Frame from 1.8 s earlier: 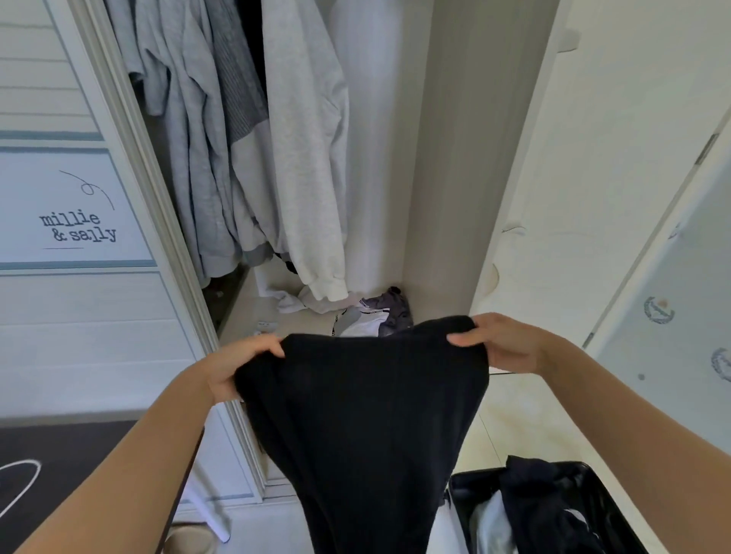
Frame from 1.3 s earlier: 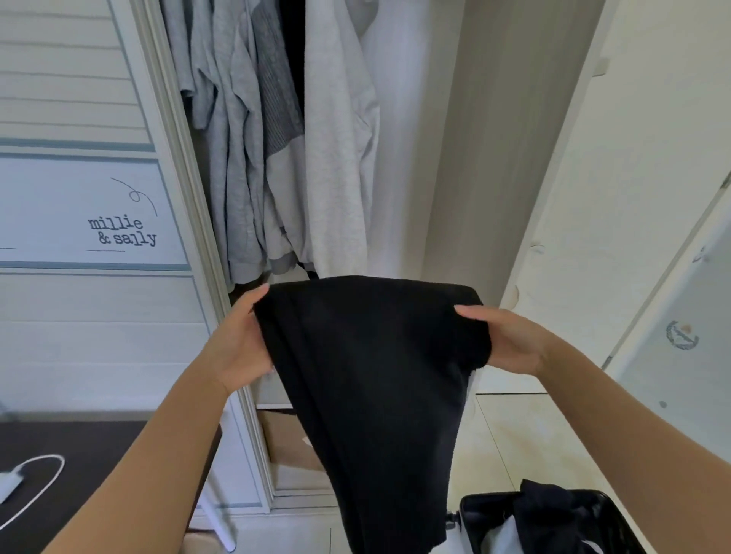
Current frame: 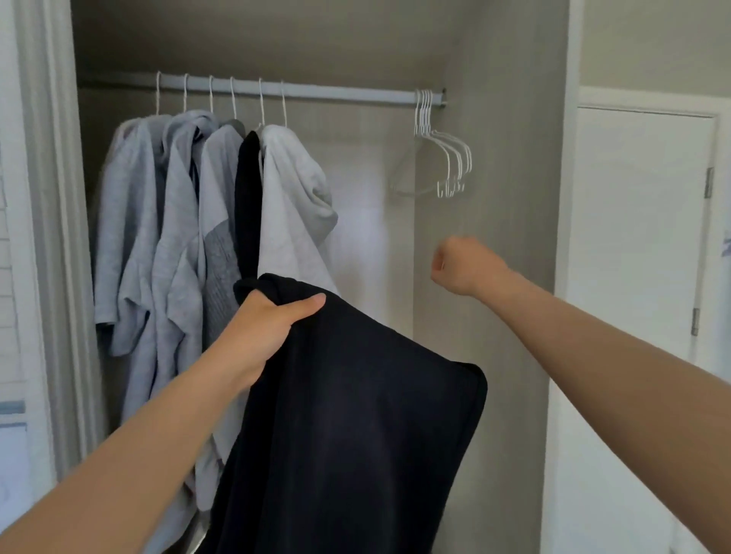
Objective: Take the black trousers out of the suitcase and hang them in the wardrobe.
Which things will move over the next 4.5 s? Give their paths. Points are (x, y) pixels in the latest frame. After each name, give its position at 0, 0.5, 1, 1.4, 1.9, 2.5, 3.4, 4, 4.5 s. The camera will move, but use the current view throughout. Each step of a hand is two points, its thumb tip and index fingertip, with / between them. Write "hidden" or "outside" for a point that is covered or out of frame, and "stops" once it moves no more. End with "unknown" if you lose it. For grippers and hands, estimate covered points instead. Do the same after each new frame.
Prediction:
black trousers: (348, 428) (371, 298) (357, 290) (342, 292) (327, 315) (346, 410) outside hidden outside
white wire hanger: hidden hidden (413, 156) (409, 150) (392, 162) (419, 270) outside outside outside
left hand: (326, 293)/(329, 296) (333, 233)/(338, 238) (325, 225)/(327, 232) (310, 228)/(312, 233) (305, 245)/(303, 251) (317, 306)/(313, 313) outside outside outside
right hand: (444, 270)/(441, 272) (443, 142)/(451, 126) (452, 149)/(450, 144) (451, 139)/(448, 132) (431, 171)/(424, 153) (466, 311)/(458, 295) outside outside outside

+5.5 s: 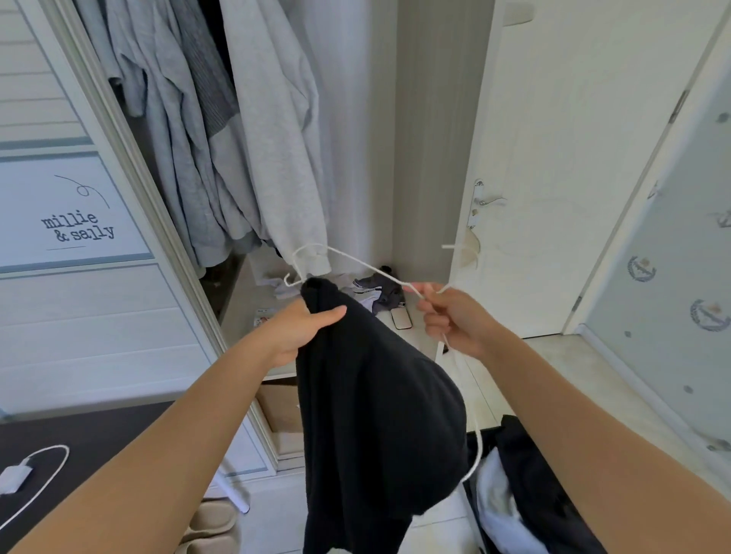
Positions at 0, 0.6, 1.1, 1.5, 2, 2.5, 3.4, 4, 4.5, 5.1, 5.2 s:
black trousers: (377, 423) (386, 390) (387, 394) (415, 392) (386, 361) (398, 295) (371, 115) (341, 66) (337, 70) (321, 98) (321, 98)
white wire hanger: (417, 320) (382, 246) (402, 253) (391, 245) (338, 195) (327, 96) outside outside outside outside outside
left hand: (348, 307)/(350, 309) (329, 346)/(322, 329) (338, 293)/(342, 296) (344, 319)/(335, 312) (304, 261)/(302, 246) (328, 179)/(317, 174) outside outside outside (270, 9)/outside (293, 62)/(283, 31)
right hand: (422, 292)/(403, 295) (380, 210)/(364, 224) (405, 212)/(397, 238) (400, 228)/(416, 242) (388, 190)/(392, 209) (357, 78)/(339, 88) outside outside outside outside (348, 29)/(340, 29)

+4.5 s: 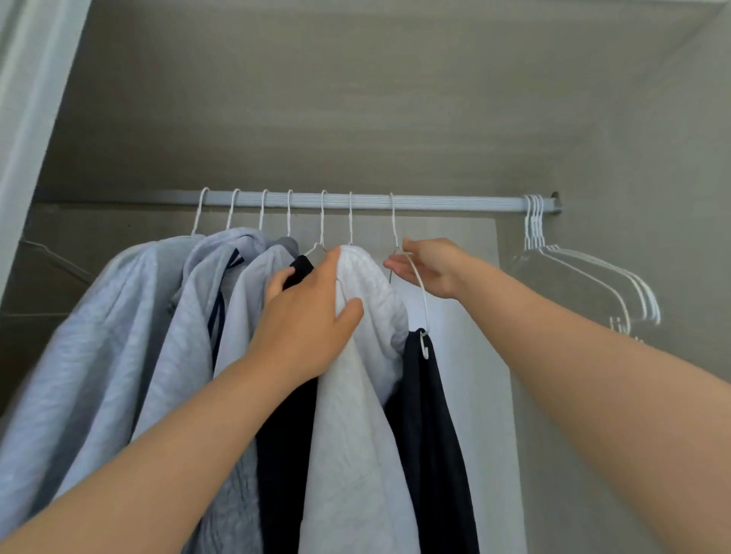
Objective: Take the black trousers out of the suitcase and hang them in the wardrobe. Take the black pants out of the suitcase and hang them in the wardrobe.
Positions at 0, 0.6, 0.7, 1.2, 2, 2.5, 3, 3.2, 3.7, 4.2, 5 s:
black trousers: (434, 451) (436, 541) stops
white wire hanger: (407, 280) (422, 298) stops
left hand: (355, 289)/(341, 238) (429, 549)/(397, 446) outside unknown
right hand: (402, 248)/(398, 250) (562, 466)/(534, 458) outside unknown

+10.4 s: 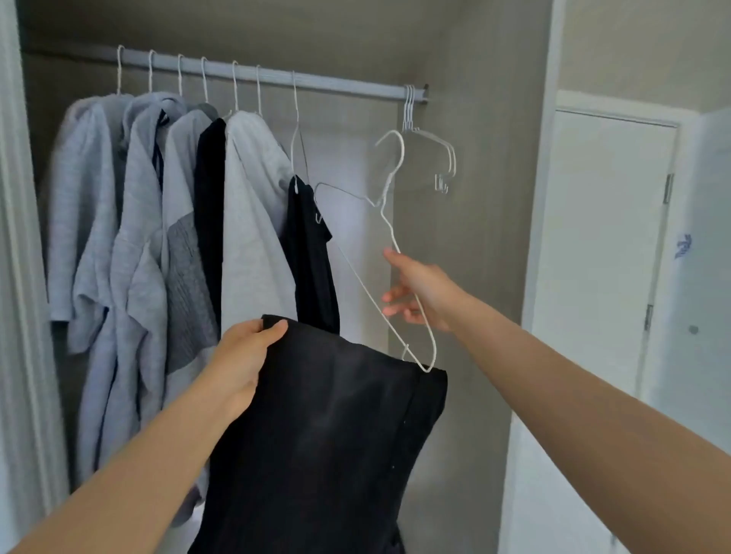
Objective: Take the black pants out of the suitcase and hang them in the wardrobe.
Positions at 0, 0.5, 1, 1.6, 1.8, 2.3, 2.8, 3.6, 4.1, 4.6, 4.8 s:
faded black pants: (326, 440) outside outside outside outside outside outside outside outside outside outside
white wire hanger: (377, 246) (420, 394) outside outside outside outside outside outside outside outside outside
left hand: (287, 326)/(298, 330) (275, 520)/(286, 523) outside outside outside outside/(385, 553) outside (363, 479)/(371, 482) outside outside outside
right hand: (381, 254)/(390, 277) (460, 447)/(444, 414) (488, 526)/outside outside outside outside outside outside outside outside outside

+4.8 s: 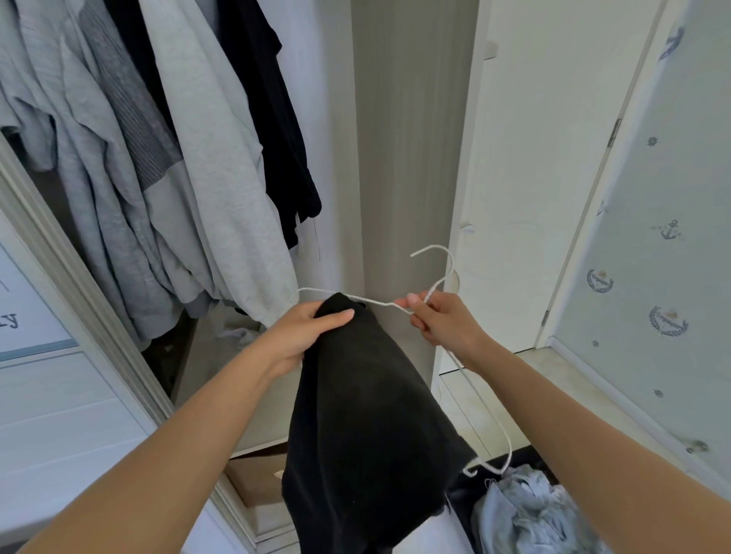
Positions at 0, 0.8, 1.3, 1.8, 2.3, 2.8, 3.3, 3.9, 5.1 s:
faded black pants: (365, 428) (360, 388) (347, 394) (355, 368) (384, 360) (418, 320) (417, 240) (330, 104) (293, 48)
white wire hanger: (413, 334) (374, 202) (389, 232) (361, 194) (390, 175) (428, 166) (397, 97) outside outside
left hand: (355, 312)/(359, 312) (318, 309)/(327, 295) (325, 304)/(336, 299) (285, 277)/(292, 267) (299, 249)/(288, 250) (335, 215)/(349, 218) (322, 194)/(315, 183) outside outside
right hand: (412, 292)/(396, 308) (362, 136)/(351, 169) (387, 170)/(377, 213) (342, 136)/(357, 176) (366, 104)/(383, 142) (482, 173)/(469, 200) (424, 79)/(399, 82) outside outside

